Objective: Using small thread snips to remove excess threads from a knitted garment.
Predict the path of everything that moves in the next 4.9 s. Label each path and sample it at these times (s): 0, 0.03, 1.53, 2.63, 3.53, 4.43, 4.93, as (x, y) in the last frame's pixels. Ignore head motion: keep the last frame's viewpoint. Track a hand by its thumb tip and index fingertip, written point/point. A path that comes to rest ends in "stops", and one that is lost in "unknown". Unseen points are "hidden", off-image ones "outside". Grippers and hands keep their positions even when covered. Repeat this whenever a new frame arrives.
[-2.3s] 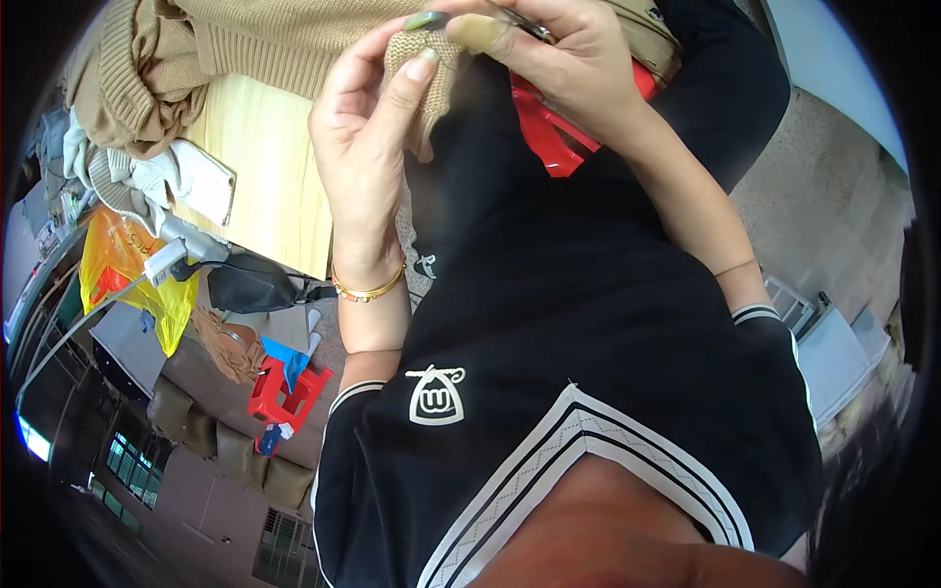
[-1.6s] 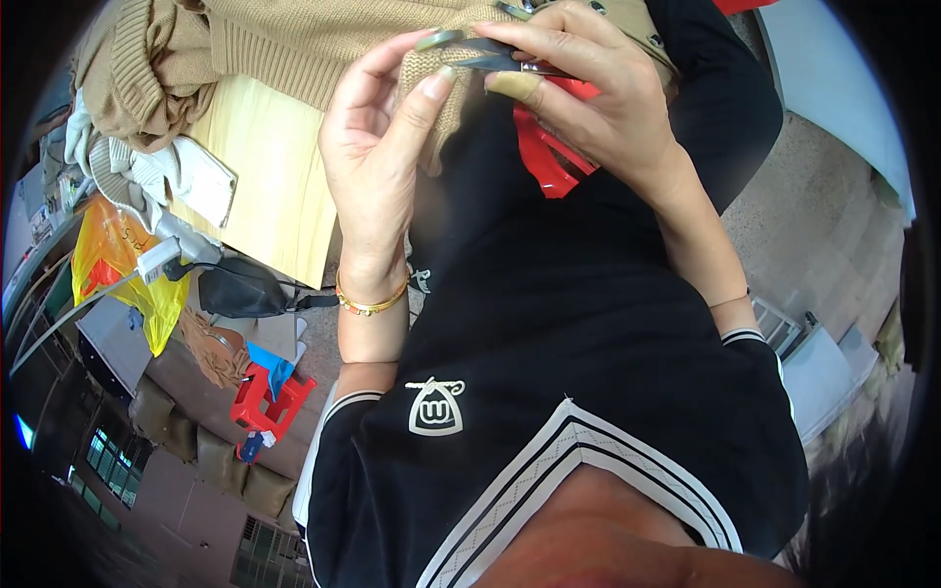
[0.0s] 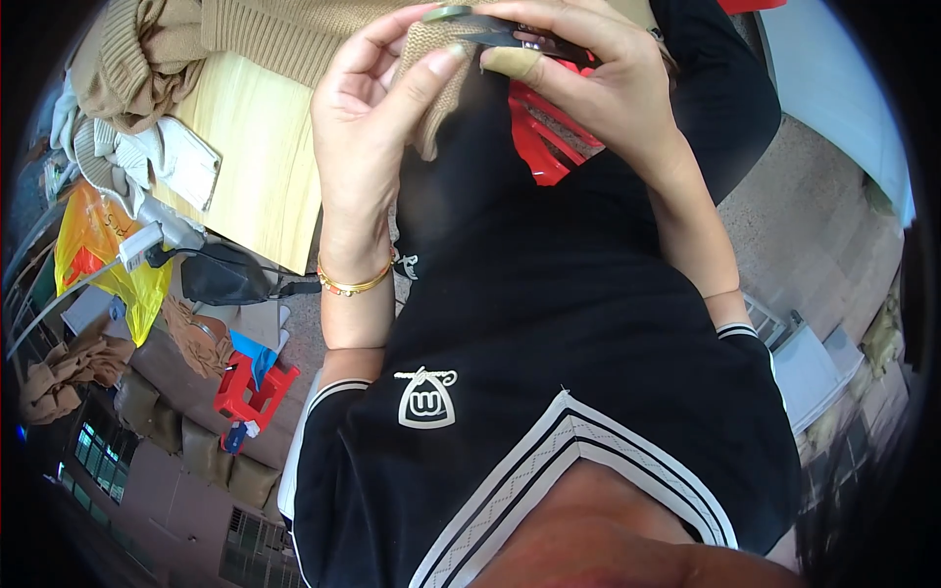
small metal thread snips: (515, 40) (516, 35) (470, 68) (436, 56) (435, 45) stops
tan knitted cardigan with buttons: (324, 26) (322, 26) (330, 36) (319, 32) (339, 49) (348, 60) (354, 60)
left hand: (433, 54)/(417, 7) (422, 49)/(414, 6) (387, 94)/(368, 21) (409, 93)/(359, 27) (339, 82)/(352, 42) (375, 85)/(366, 74) (405, 91)/(378, 73)
right hand: (494, 51)/(481, 1) (486, 44)/outside (485, 87)/(464, 35) (467, 77)/(429, 34) (416, 60)/(385, 33) (418, 50)/(400, 33) (427, 51)/(402, 36)

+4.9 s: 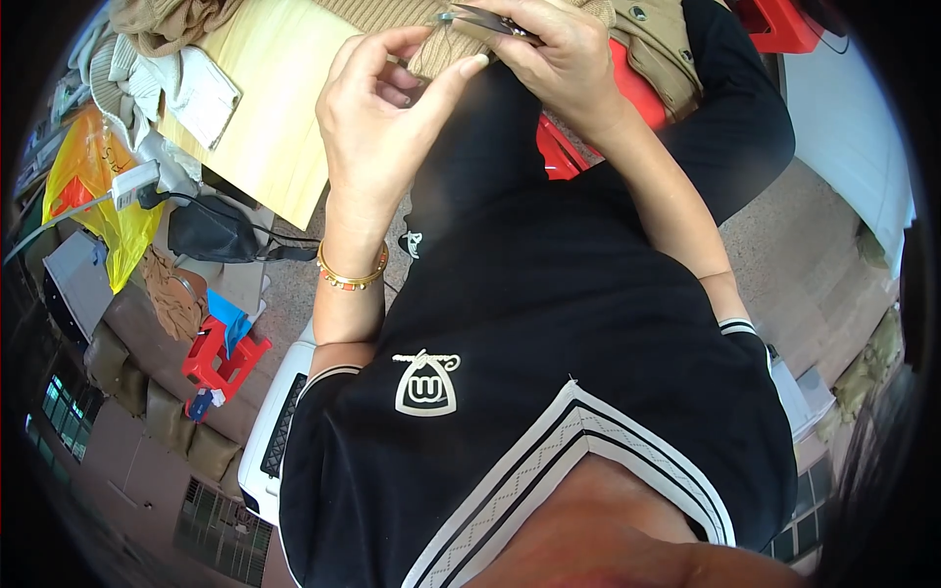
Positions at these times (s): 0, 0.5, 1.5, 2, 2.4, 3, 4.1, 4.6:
small metal thread snips: (497, 22) (500, 27) (556, 30) (574, 40) (567, 43) (546, 36) (558, 39) (555, 54)
tan knitted cardigan with buttons: (409, 18) (408, 17) outside outside outside outside (412, 2) (413, 7)
left hand: (455, 57)/(428, 36) (420, 43)/(417, 41) (442, 34)/(460, 12) (460, 28)/(469, 5) (458, 26)/(463, 0) unknown
right hand: (482, 25)/(463, 4) (483, 31)/(469, 13) (493, 21)/outside (518, 48)/(514, 3) (536, 48)/outside (540, 57)/(529, 3) (551, 65)/outside (552, 77)/(547, 12)

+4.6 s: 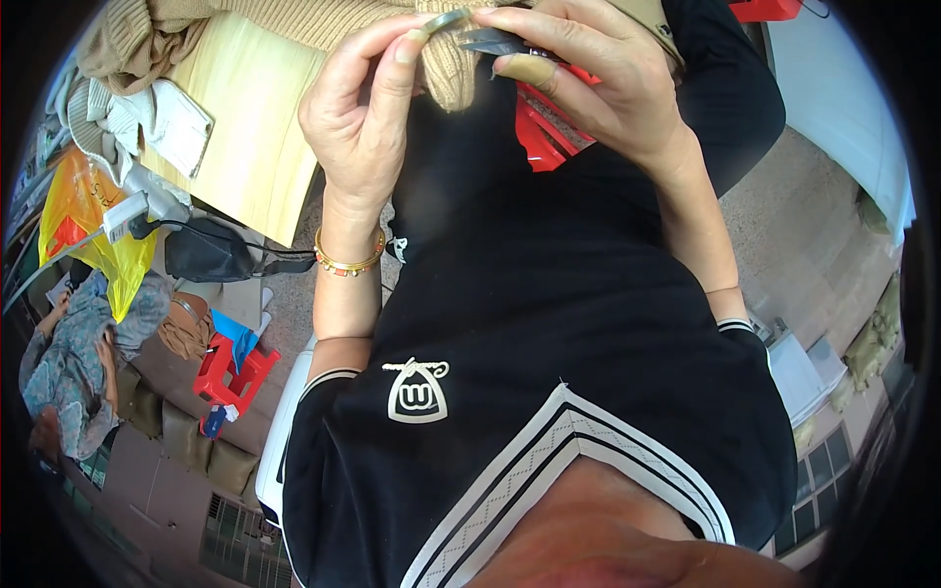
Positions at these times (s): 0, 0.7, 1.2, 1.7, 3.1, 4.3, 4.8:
small metal thread snips: (507, 44) (506, 48) (505, 47) (506, 45) (504, 36) (564, 78) (537, 16)
tan knitted cardigan with buttons: (356, 18) (362, 11) (357, 10) (365, 11) (364, 17) outside (377, 4)
left hand: (408, 46)/(415, 17) (415, 38)/(421, 12) (415, 40)/(424, 15) (419, 40)/(429, 16) (426, 42)/(434, 22) (351, 79)/(303, 29) (215, 123)/(167, 92)
right hand: (508, 69)/(492, 1) (496, 64)/(483, 8) (503, 82)/(494, 34) (501, 77)/(494, 27) (503, 54)/(490, 11) (559, 85)/(542, 66) (524, 29)/outside

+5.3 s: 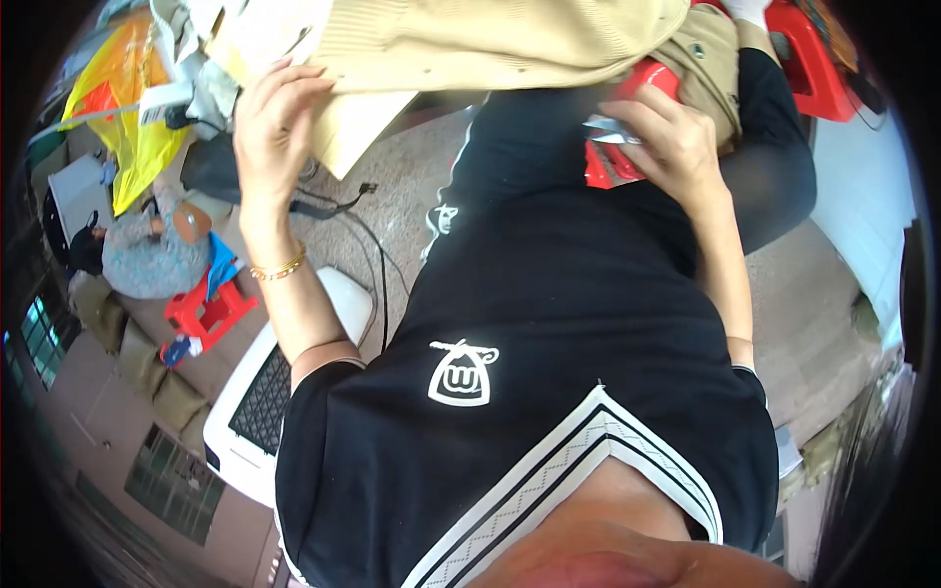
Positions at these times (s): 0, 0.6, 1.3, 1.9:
small metal thread snips: (615, 131) (622, 132) (427, 91) (395, 96)
tan knitted cardigan with buttons: (478, 35) (474, 42) (432, 45) (439, 61)
left hand: (303, 99)/(319, 80) (295, 92)/(291, 78) (311, 87)/(312, 74) (334, 90)/(327, 74)
right hand: (619, 134)/(610, 106) (612, 128)/(607, 107) (443, 114)/(390, 67) (423, 109)/(381, 72)

